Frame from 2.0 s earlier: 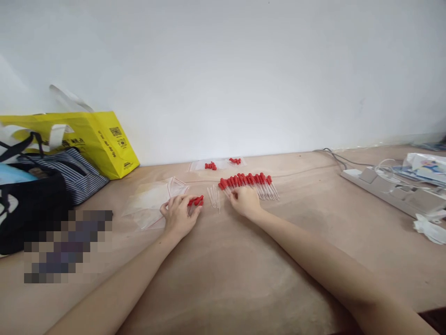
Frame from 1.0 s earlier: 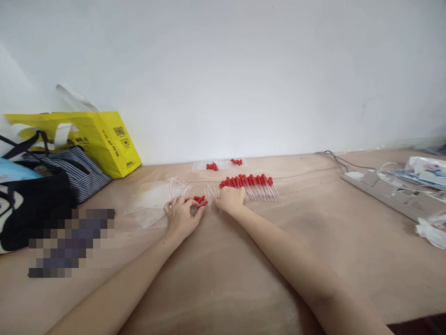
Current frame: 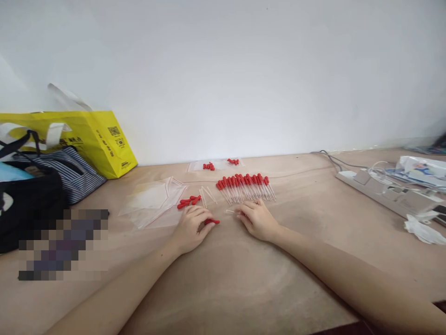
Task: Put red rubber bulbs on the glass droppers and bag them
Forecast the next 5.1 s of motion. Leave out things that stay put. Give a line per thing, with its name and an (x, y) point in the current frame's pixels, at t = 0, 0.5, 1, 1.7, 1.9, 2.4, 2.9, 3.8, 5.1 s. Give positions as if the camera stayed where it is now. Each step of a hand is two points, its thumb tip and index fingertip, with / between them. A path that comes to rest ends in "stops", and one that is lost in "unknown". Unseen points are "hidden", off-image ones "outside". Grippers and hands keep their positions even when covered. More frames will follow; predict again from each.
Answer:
red rubber bulb: (213, 221) (213, 215) (215, 217) (213, 222) (213, 223) (209, 218) (214, 186) stops
clear glass dropper tube: (233, 211) (228, 216) (226, 217) (225, 220) (224, 221) (223, 217) (224, 195) hidden (223, 196)
red rubber bulb: hidden hidden hidden hidden hidden hidden hidden (196, 201) (215, 215)
clear glass dropper tube: hidden hidden hidden hidden hidden hidden hidden (208, 194) (230, 214)
left hand: (214, 223)/(216, 222) (216, 217)/(217, 217) (217, 218)/(219, 220) (220, 221)/(220, 225) (220, 222)/(219, 225) (219, 219)/(218, 220) (198, 208)/(191, 198) (194, 205)/(195, 205) (215, 217)/(219, 215)
right hand: (241, 214)/(236, 214) (236, 221)/(230, 220) (236, 221)/(226, 220) (236, 221)/(228, 223) (232, 221)/(226, 224) (232, 219)/(228, 219) (229, 201)/(229, 206) (214, 194)/(217, 194) (239, 217)/(230, 215)

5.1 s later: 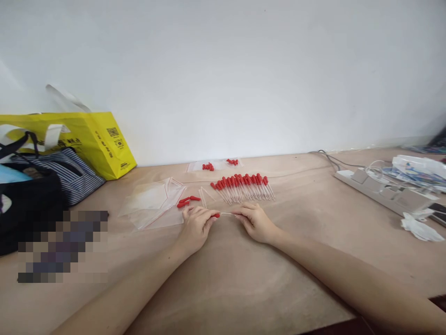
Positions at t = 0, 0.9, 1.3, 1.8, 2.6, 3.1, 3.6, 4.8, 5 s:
red rubber bulb: (215, 215) (214, 222) (214, 223) (213, 222) (239, 182) hidden hidden hidden hidden
clear glass dropper tube: (229, 214) (226, 221) (225, 222) (226, 222) hidden hidden hidden hidden hidden
red rubber bulb: hidden hidden hidden hidden hidden (182, 200) (179, 198) (215, 215) (215, 215)
clear glass dropper tube: hidden hidden hidden hidden hidden hidden (206, 192) (230, 215) (230, 215)
left hand: (214, 217)/(219, 215) (220, 221)/(220, 224) (221, 223)/(220, 228) (219, 222)/(219, 224) (192, 205)/(192, 200) (184, 200)/(184, 200) (182, 199)/(181, 200) (217, 217)/(217, 218) (217, 217)/(218, 218)
right hand: (238, 217)/(229, 215) (233, 221)/(229, 225) (229, 224)/(226, 227) (229, 224)/(226, 223) (239, 185)/(239, 184) (217, 194)/(218, 195) (214, 194)/(215, 192) (238, 213)/(240, 216) (237, 215)/(238, 217)

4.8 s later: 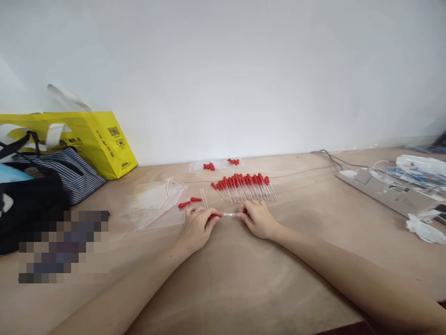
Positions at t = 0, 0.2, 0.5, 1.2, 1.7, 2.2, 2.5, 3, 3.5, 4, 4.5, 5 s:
red rubber bulb: (216, 215) (216, 215) (216, 216) (215, 221) (213, 219) (251, 180) hidden hidden hidden hidden hidden hidden
clear glass dropper tube: (231, 215) (231, 215) (230, 216) (228, 220) (226, 219) (254, 187) hidden hidden hidden hidden hidden hidden
red rubber bulb: (184, 205) (184, 205) (184, 205) (184, 205) (184, 205) (184, 205) (182, 203) (182, 199) (186, 201) (203, 207) (215, 213) (214, 217)
clear glass dropper tube: hidden hidden hidden hidden hidden hidden hidden hidden hidden (234, 207) (228, 213) (226, 217)
red rubber bulb: (196, 199) (196, 199) (196, 199) (196, 199) (196, 199) (196, 199) (196, 199) (196, 199) (208, 191) (211, 189) stops
left hand: (218, 217)/(219, 218) (218, 217)/(219, 218) (219, 217)/(220, 218) (223, 223)/(220, 224) (220, 219)/(220, 219) (194, 204)/(190, 200) (188, 203)/(189, 201) (184, 201)/(186, 200) (188, 202)/(190, 200) (204, 209)/(209, 207) (216, 216)/(220, 215) (219, 218)/(220, 221)
right hand: (239, 213)/(242, 216) (238, 215)/(239, 217) (238, 217)/(233, 219) (234, 219)/(232, 223) (232, 222)/(231, 223) (252, 183)/(251, 187) (248, 184)/(248, 185) (202, 196)/(208, 193) (209, 196)/(210, 194) (237, 208)/(232, 209) (235, 217)/(229, 217) (233, 218)/(228, 221)

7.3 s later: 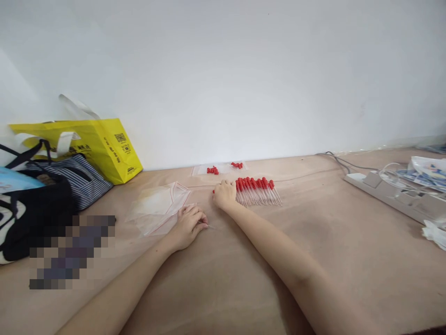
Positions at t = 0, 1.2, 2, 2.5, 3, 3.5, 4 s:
red rubber bulb: (214, 192) (221, 220) (209, 220) (216, 224) (216, 220) (220, 221) (226, 228)
clear glass dropper tube: hidden hidden (238, 213) (242, 210) (238, 214) (230, 220) hidden
left hand: (206, 224)/(205, 226) (218, 219)/(218, 219) (215, 221)/(213, 221) (216, 223)/(219, 225) (218, 221)/(221, 221) (223, 222)/(225, 223) (228, 224)/(227, 228)
right hand: (215, 191)/(218, 190) (221, 235)/(226, 231) (250, 216)/(244, 216) (253, 215)/(243, 213) (245, 218)/(238, 216) (240, 223)/(231, 222) (239, 230)/(232, 235)

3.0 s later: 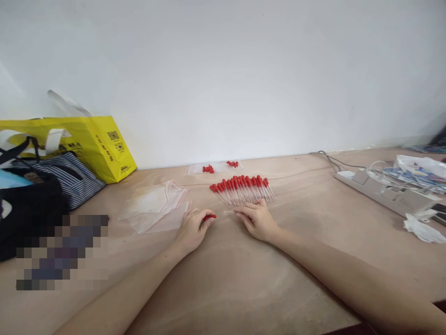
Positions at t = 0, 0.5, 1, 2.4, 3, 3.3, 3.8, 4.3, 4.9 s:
red rubber bulb: (210, 217) (214, 218) (220, 223) (213, 223) (215, 223) (212, 221) (210, 222) (205, 210) (205, 185)
clear glass dropper tube: (232, 211) (225, 217) hidden (225, 221) (225, 222) (227, 218) (226, 219) (221, 215) (214, 198)
left hand: (213, 218)/(215, 218) (217, 219)/(220, 220) (222, 221)/(222, 225) (219, 223)/(218, 226) (223, 224)/(221, 227) (220, 224)/(218, 222) (219, 224)/(217, 223) (213, 211)/(210, 206) (211, 183)/(209, 183)
right hand: (240, 214)/(233, 213) (234, 220)/(225, 219) (233, 227)/(227, 232) (233, 222)/(229, 225) (232, 222)/(227, 225) (234, 218)/(231, 219) (235, 219)/(232, 223) (230, 221)/(228, 224) (234, 217)/(231, 220)

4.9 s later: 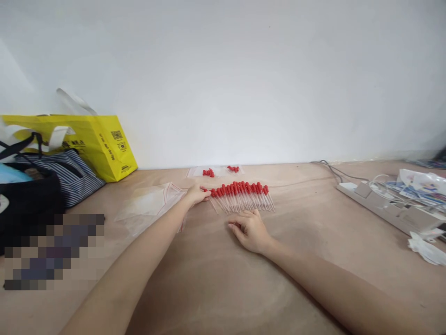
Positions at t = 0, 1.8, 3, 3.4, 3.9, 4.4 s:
clear zip bag: (168, 224) (168, 224) (168, 224) (205, 221) (213, 239) (207, 237)
stack of clear zip bags: (148, 206) (150, 205) (159, 212) stops
left hand: (211, 188)/(209, 187) (164, 206)/(167, 209) (161, 208)/(161, 201) (207, 252)/(215, 224) (219, 254)/(222, 220) (219, 254)/(222, 222)
right hand: (232, 225)/(229, 228) (231, 227)/(229, 229) (226, 237)/(220, 226) (226, 238)/(221, 232) (234, 239)/(229, 237) (225, 272)/(215, 252)

